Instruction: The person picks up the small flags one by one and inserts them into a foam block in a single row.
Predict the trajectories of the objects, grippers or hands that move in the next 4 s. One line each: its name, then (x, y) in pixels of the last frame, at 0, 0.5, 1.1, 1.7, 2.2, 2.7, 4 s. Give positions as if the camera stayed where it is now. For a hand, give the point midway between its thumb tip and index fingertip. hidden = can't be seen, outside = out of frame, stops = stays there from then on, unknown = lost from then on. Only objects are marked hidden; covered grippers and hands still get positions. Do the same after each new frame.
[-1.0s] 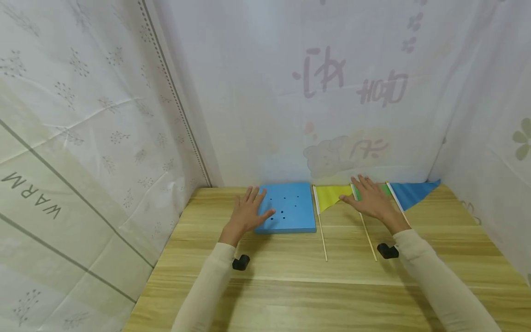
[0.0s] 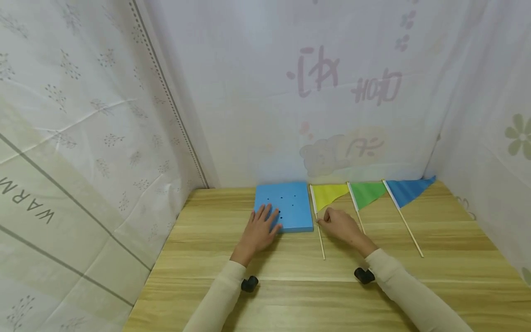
yellow pennant flag: (322, 197) (323, 197) (323, 197) (326, 194) (326, 185) (325, 178) (314, 143)
right hand: (316, 223) (317, 228) (321, 229) (320, 226) (320, 218) (319, 213) (306, 191)

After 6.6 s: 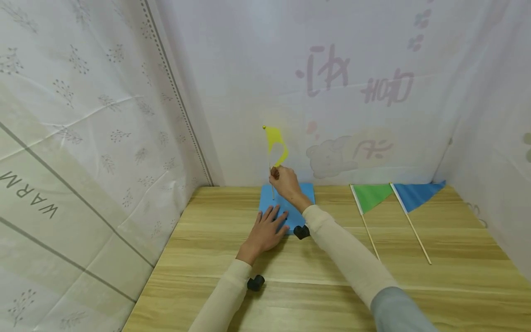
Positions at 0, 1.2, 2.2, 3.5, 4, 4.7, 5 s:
yellow pennant flag: (273, 140) (268, 151) stops
right hand: (264, 177) (265, 184) (321, 179) (364, 224) (366, 236) (367, 235) (363, 229)

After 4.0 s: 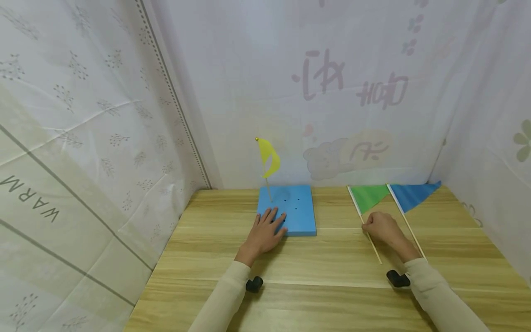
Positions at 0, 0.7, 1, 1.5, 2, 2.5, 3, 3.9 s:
green pennant flag: (363, 199) (364, 198) (363, 187) (355, 174) (343, 151) (324, 140) (305, 139) (285, 143)
right hand: (362, 230) (364, 229) (360, 223) (352, 212) (336, 197) (316, 186) (297, 179) (276, 176)

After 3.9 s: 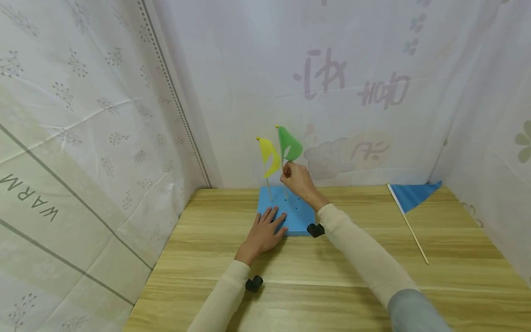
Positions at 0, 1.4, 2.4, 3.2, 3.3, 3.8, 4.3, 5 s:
green pennant flag: (286, 142) (289, 150) (289, 159) stops
right hand: (276, 176) (279, 182) (334, 186) (388, 202) (393, 205) (405, 221) (409, 229) (406, 231)

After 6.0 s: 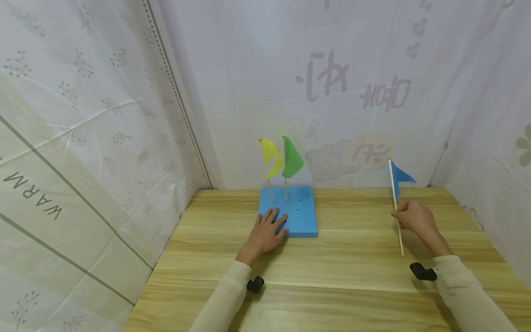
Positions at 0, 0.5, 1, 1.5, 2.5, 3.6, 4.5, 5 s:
blue pennant flag: (398, 177) (392, 161) (385, 151) (373, 141) (339, 144) (313, 144) (312, 152) (307, 152)
right hand: (392, 216) (383, 206) (375, 197) (361, 190) (329, 180) (298, 174) (296, 180) (294, 181)

